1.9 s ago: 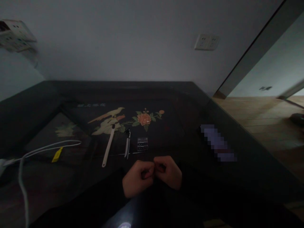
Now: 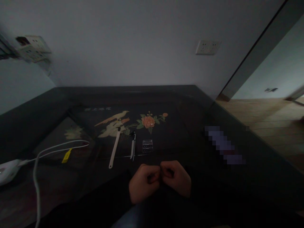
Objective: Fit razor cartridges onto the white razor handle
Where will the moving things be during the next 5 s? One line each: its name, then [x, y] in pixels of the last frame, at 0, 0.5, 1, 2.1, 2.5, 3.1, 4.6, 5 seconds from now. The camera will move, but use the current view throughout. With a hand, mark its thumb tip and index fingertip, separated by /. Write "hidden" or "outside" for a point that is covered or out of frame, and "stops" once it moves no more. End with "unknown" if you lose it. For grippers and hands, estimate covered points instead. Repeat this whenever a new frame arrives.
white and black razor handle: [133, 148] [133, 148] [133, 148] [133, 148] [135, 149] [135, 143] [149, 153] [150, 152]
razor cartridge with green strip: [133, 134] [133, 134] [133, 134] [133, 134] [134, 135] [139, 128] [159, 152] [160, 152]
left hand: [154, 184]/[150, 183] [153, 185]/[150, 183] [153, 185]/[150, 183] [144, 152]/[146, 153] [135, 144]/[131, 146] [137, 143]/[134, 144] [145, 159]/[151, 148] [143, 160]/[154, 148]
right hand: [164, 178]/[170, 177] [164, 178]/[170, 177] [164, 178]/[171, 177] [167, 170]/[175, 172] [167, 170]/[174, 172] [165, 166]/[173, 169] [155, 158]/[156, 149] [156, 158]/[157, 150]

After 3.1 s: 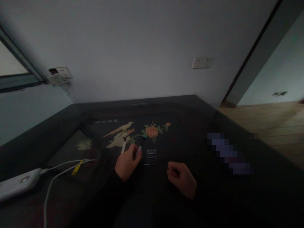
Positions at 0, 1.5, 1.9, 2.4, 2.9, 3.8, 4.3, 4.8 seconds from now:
white and black razor handle: [139, 151] [151, 159] [152, 158] [152, 159] [140, 152] stops
razor cartridge with green strip: [143, 137] [161, 160] [162, 159] [161, 159] [162, 158] [161, 158] stops
left hand: [141, 151]/[139, 153] [148, 167]/[154, 156] [147, 167]/[156, 155] [145, 167]/[155, 155] [141, 155]/[143, 151] [142, 152]/[142, 147] [143, 150]/[143, 147] [147, 156]/[150, 148]
right hand: [168, 174]/[176, 177] [157, 165]/[158, 157] [158, 164]/[159, 158] [157, 164]/[159, 157] [159, 163]/[160, 156] [158, 163]/[159, 156] [157, 163]/[158, 156] [159, 159]/[157, 156]

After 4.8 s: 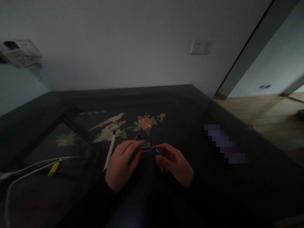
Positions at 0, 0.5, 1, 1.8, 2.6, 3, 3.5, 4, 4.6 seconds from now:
razor cartridge with green strip: [156, 151] [153, 160] [151, 167] [152, 160] [149, 166] [152, 170] [153, 171] [153, 178] [151, 196]
left hand: [140, 151]/[144, 142] [148, 166]/[148, 153] [149, 169]/[152, 164] [148, 165]/[147, 150] [154, 167]/[152, 171] [152, 167]/[152, 170] [153, 176]/[159, 166] [155, 186]/[157, 177] [150, 220]/[158, 184]
right hand: [154, 156]/[152, 151] [158, 158]/[145, 164] [155, 170]/[147, 174] [149, 170]/[149, 155] [152, 172]/[144, 159] [156, 165]/[148, 162] [154, 169]/[151, 166] [152, 182]/[151, 176] [118, 145]/[123, 147]

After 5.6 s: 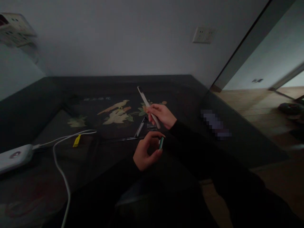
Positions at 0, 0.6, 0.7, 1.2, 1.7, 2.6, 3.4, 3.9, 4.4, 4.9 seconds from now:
white toothbrush: [149, 107] [171, 129] [169, 131] [167, 134] [167, 134] [168, 134] [167, 139] [167, 134] [168, 133] [167, 139]
razor cartridge with green strip: [161, 143] [154, 128] [155, 129] [154, 130] [155, 130] [155, 132] [155, 129] [154, 132] [154, 131] [154, 129]
left hand: [164, 151]/[164, 137] [155, 131]/[154, 125] [156, 133]/[155, 126] stops
right hand: [145, 107]/[147, 113] [174, 133]/[165, 128] [173, 136]/[164, 129] [170, 138]/[162, 131] [171, 138]/[163, 130] [171, 138]/[164, 131] [170, 143]/[163, 135] [171, 139]/[164, 131] [171, 139]/[165, 130] [171, 144]/[163, 134]

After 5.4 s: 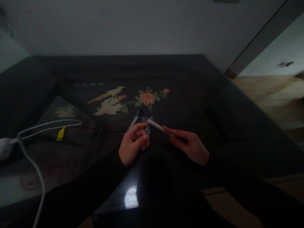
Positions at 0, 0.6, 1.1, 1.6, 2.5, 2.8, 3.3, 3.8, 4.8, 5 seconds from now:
white toothbrush: [167, 132] [165, 140] [164, 135] [167, 132] [165, 136] [167, 133] [165, 136] [164, 137] [165, 136] [164, 140]
right hand: [169, 139]/[162, 128] [168, 146]/[159, 134] [168, 143]/[160, 131] [170, 138]/[163, 127] [168, 145]/[160, 132] [169, 141]/[162, 127] [168, 145]/[160, 131] [167, 146]/[160, 132] [168, 145]/[161, 131] [167, 149]/[159, 135]

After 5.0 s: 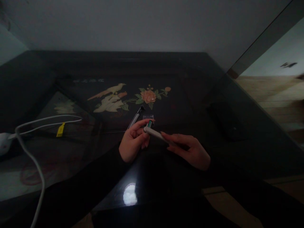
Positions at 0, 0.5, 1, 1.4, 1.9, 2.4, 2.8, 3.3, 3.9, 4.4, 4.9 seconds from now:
white toothbrush: [165, 139] [166, 133] [167, 132] [165, 138] [166, 133] [167, 131] [165, 138] [165, 135] [167, 132] [165, 139] [167, 130]
right hand: [167, 148]/[160, 133] [169, 141]/[162, 128] [170, 140]/[163, 126] [168, 146]/[160, 133] [169, 142]/[162, 129] [171, 139]/[163, 126] [168, 146]/[160, 133] [168, 142]/[161, 130] [171, 139]/[163, 127] [167, 147]/[160, 134] [170, 138]/[164, 125]

